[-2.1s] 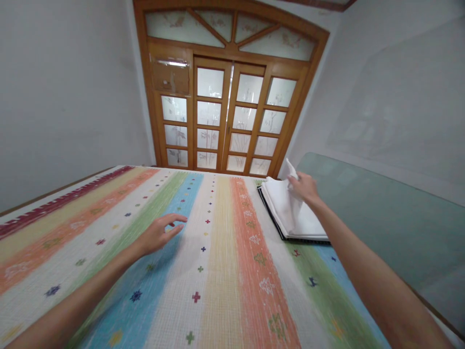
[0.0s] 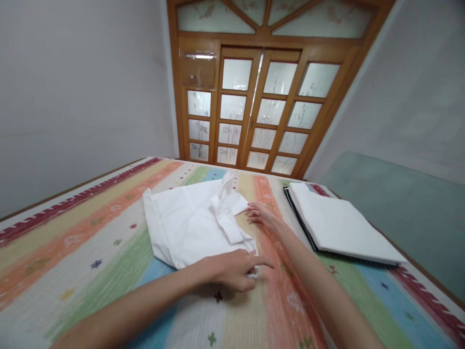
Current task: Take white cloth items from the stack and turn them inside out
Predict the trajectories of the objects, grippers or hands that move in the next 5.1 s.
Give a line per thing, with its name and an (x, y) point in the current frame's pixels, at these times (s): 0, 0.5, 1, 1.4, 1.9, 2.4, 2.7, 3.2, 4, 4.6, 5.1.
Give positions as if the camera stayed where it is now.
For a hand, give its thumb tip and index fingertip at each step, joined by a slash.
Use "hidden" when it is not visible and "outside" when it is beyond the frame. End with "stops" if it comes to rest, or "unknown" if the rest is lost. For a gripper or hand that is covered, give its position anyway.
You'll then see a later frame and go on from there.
white collared shirt: (200, 223) (204, 227) (225, 238) (225, 239) (212, 222) (219, 242) (225, 244) (224, 250) (223, 254) (223, 251) (227, 246)
left hand: (250, 284)/(274, 270) (263, 282)/(273, 266) (221, 216)/(214, 205) (220, 205)/(218, 197) (160, 192)/(158, 186) (181, 291)/(187, 293) (234, 202)/(239, 187) (247, 206)/(249, 209) (249, 212)/(249, 215) (241, 195)/(242, 202) (220, 176)/(218, 183)
right hand: (247, 206)/(246, 208) (233, 213)/(233, 212) (268, 217)/(269, 209) (256, 229)/(255, 222) (260, 228)/(260, 223) (266, 189)/(265, 188) (249, 196)/(253, 193) (255, 202)/(259, 198) (255, 206)/(253, 218) (254, 218)/(255, 229) (281, 184)/(278, 191)

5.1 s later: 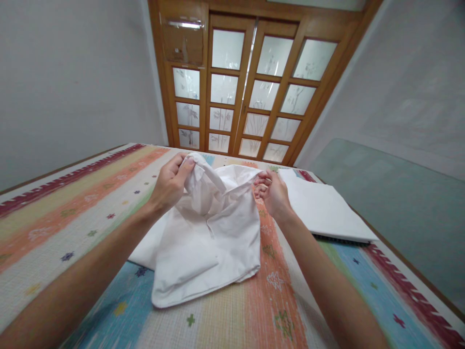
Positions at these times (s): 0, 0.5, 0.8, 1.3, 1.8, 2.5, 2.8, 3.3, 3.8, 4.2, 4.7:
white collared shirt: (206, 233) (206, 220) (202, 200) (208, 211) (211, 231) (213, 232) stops
left hand: (195, 159)/(196, 168) (195, 131)/(199, 143) (164, 85)/(170, 96) (167, 154)/(168, 163) (202, 207)/(197, 210) (218, 208)/(220, 215) (219, 208)/(224, 215) (217, 213)/(222, 215) (217, 215)/(221, 216) (218, 213)/(220, 213) (222, 216)/(221, 216)
right hand: (265, 169)/(262, 176) (233, 178)/(244, 181) (235, 181)/(234, 152) (255, 167)/(246, 168) (204, 203)/(209, 205) (219, 204)/(222, 211) (218, 206)/(222, 214) (216, 210)/(220, 216) (218, 209)/(220, 218) (218, 207)/(221, 215) (221, 211)/(225, 218)

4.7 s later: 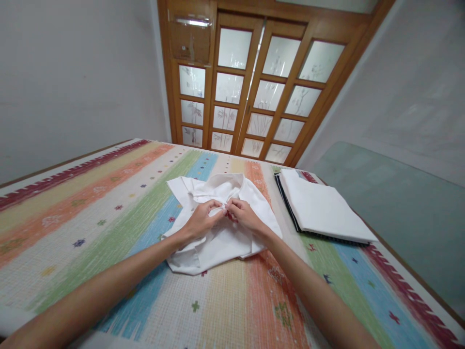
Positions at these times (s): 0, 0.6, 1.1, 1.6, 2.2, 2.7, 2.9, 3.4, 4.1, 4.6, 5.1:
white collared shirt: (220, 227) (221, 227) (222, 225) (221, 227) (222, 227) (200, 223) (197, 201) (206, 209) (210, 212) (221, 218) (221, 219)
left hand: (226, 210)/(226, 211) (224, 218)/(225, 217) (224, 217)/(226, 218) (222, 217)/(223, 218) (221, 219)/(221, 218) (183, 173)/(180, 175) (155, 149)/(151, 150) (163, 161)/(159, 165) (181, 182)/(188, 174) (217, 188)/(220, 189) (215, 187)/(218, 194)
right hand: (226, 206)/(229, 213) (225, 213)/(227, 220) (226, 212)/(228, 219) (223, 210)/(226, 218) (227, 207)/(230, 212) (232, 220)/(228, 208) (257, 207)/(254, 206) (263, 193)/(251, 193) (221, 184)/(219, 187) (217, 183)/(223, 192) (223, 186)/(224, 197)

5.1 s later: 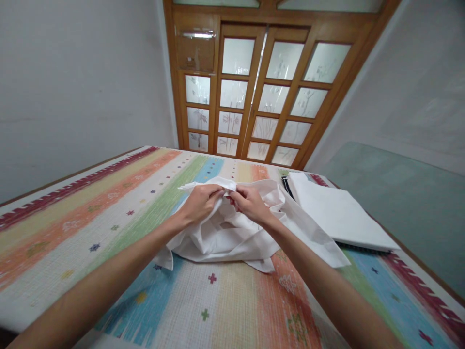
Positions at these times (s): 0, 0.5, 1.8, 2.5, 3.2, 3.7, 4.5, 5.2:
white collared shirt: (229, 225) (231, 227) (233, 230) (231, 230) (232, 232) (231, 234) (229, 225) (206, 212)
left hand: (223, 192)/(226, 199) (228, 204)/(231, 207) (225, 207)/(226, 208) (225, 206)/(229, 204) (226, 209)/(232, 211) (226, 216)/(229, 220) (210, 195)/(210, 195) (174, 144)/(173, 139)
right hand: (230, 192)/(232, 202) (230, 201)/(233, 211) (231, 199)/(234, 207) (228, 204)/(233, 211) (228, 213)/(232, 215) (230, 215)/(236, 217) (256, 182)/(257, 190) (225, 220)/(234, 222)

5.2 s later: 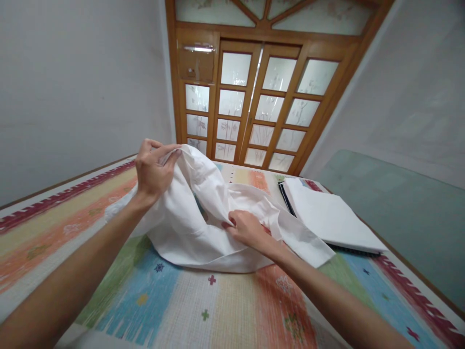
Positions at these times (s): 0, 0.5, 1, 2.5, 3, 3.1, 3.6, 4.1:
right hand: (224, 223)/(233, 225) (263, 174)/(263, 176) (233, 190)/(230, 190) (215, 208)/(216, 214) (216, 208)/(215, 209) (222, 203)/(221, 206) (225, 211)/(229, 214) (234, 207)/(236, 215)

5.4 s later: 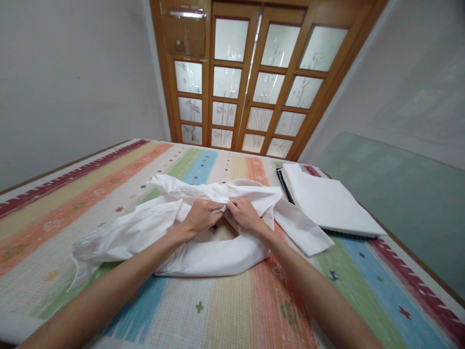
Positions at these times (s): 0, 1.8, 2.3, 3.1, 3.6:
white collared shirt: (202, 221) (130, 180) stops
folded white cloth: (333, 204) (336, 203) (335, 182) (252, 241) (247, 241)
left hand: (224, 213)/(226, 217) (174, 168)/(151, 166) (175, 197)/(174, 180) (195, 212)/(200, 188) (211, 229)/(218, 215)
right hand: (228, 203)/(229, 214) (304, 201)/(303, 201) (337, 161)/(330, 162) (259, 203)/(254, 194) unknown

